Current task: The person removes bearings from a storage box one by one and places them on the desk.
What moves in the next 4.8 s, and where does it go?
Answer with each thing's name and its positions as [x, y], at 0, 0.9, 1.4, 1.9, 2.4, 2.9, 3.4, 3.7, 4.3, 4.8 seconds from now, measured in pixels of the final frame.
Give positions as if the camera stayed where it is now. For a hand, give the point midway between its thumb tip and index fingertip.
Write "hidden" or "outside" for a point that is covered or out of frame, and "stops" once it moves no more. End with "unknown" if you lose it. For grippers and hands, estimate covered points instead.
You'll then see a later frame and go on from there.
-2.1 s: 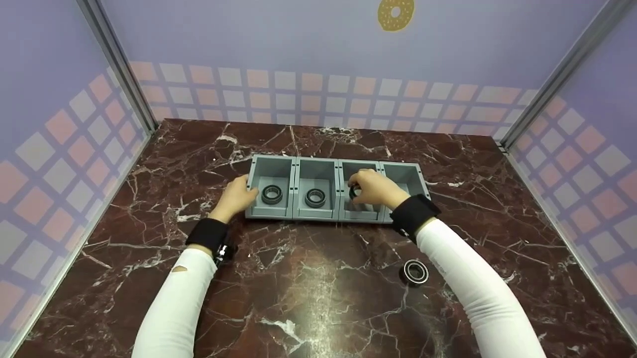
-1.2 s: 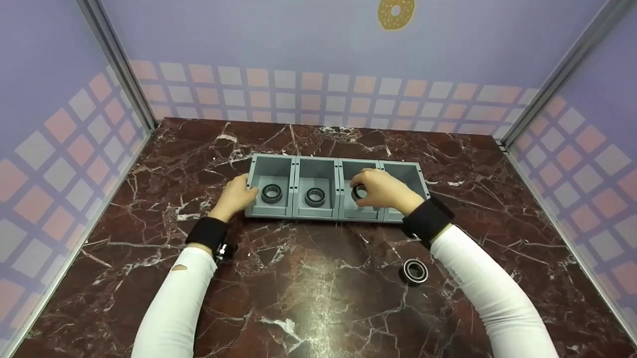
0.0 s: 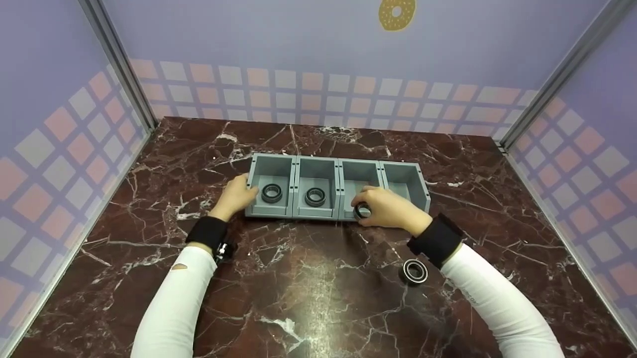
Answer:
black and steel ball bearing: [362, 211] [364, 228] [365, 238] [366, 247] [365, 256] [364, 265] stops
right hand: [353, 209] [354, 228] [356, 236] [357, 246] [358, 256] [355, 264] stops

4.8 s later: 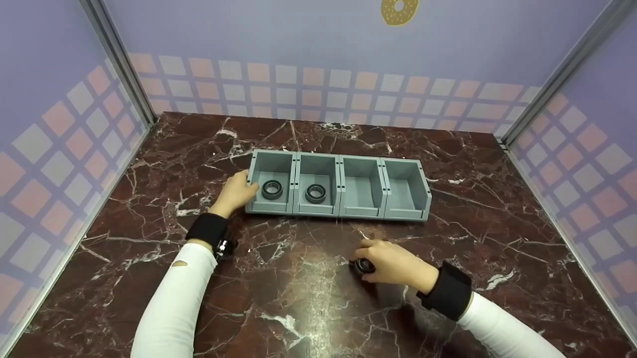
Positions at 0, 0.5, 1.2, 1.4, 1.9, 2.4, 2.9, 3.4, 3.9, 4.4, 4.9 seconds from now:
right hand: [357, 265] [357, 263] [370, 241] [378, 233] [397, 213] [410, 198] [418, 187] [422, 184] [420, 182] [417, 182] [412, 182]

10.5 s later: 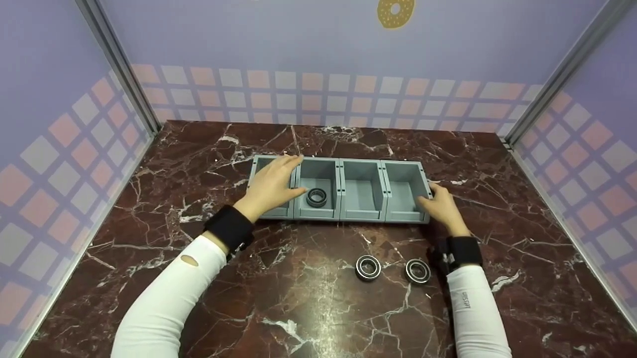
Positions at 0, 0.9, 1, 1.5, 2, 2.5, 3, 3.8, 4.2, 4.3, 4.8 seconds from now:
left hand: [302, 170] [325, 185] [325, 186] [326, 189] [325, 194] stops

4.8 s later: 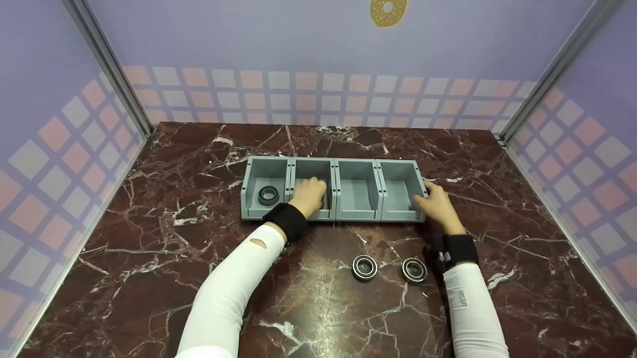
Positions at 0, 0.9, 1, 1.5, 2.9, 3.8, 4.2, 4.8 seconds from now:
black and steel ball bearing: [317, 197] [317, 197] [317, 196] [319, 195] [319, 207] [317, 221] [318, 231] [319, 246]
left hand: [318, 194] [319, 193] [319, 193] [321, 191] [320, 209] [320, 224] [321, 233] [323, 249]

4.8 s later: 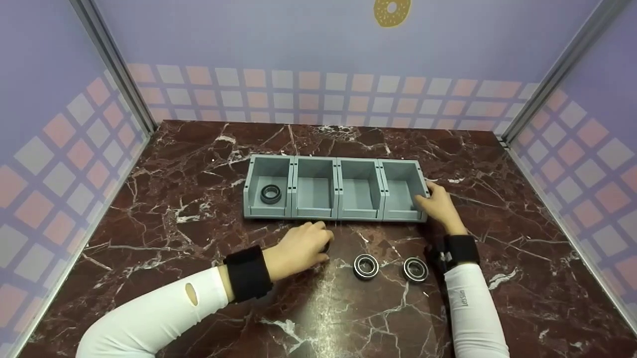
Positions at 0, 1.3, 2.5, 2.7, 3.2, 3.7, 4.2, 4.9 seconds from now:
black and steel ball bearing: [320, 245] [321, 266] [319, 269] stops
left hand: [325, 247] [323, 267] [322, 268] [322, 268] [322, 269] [325, 262] [318, 243] [306, 224]

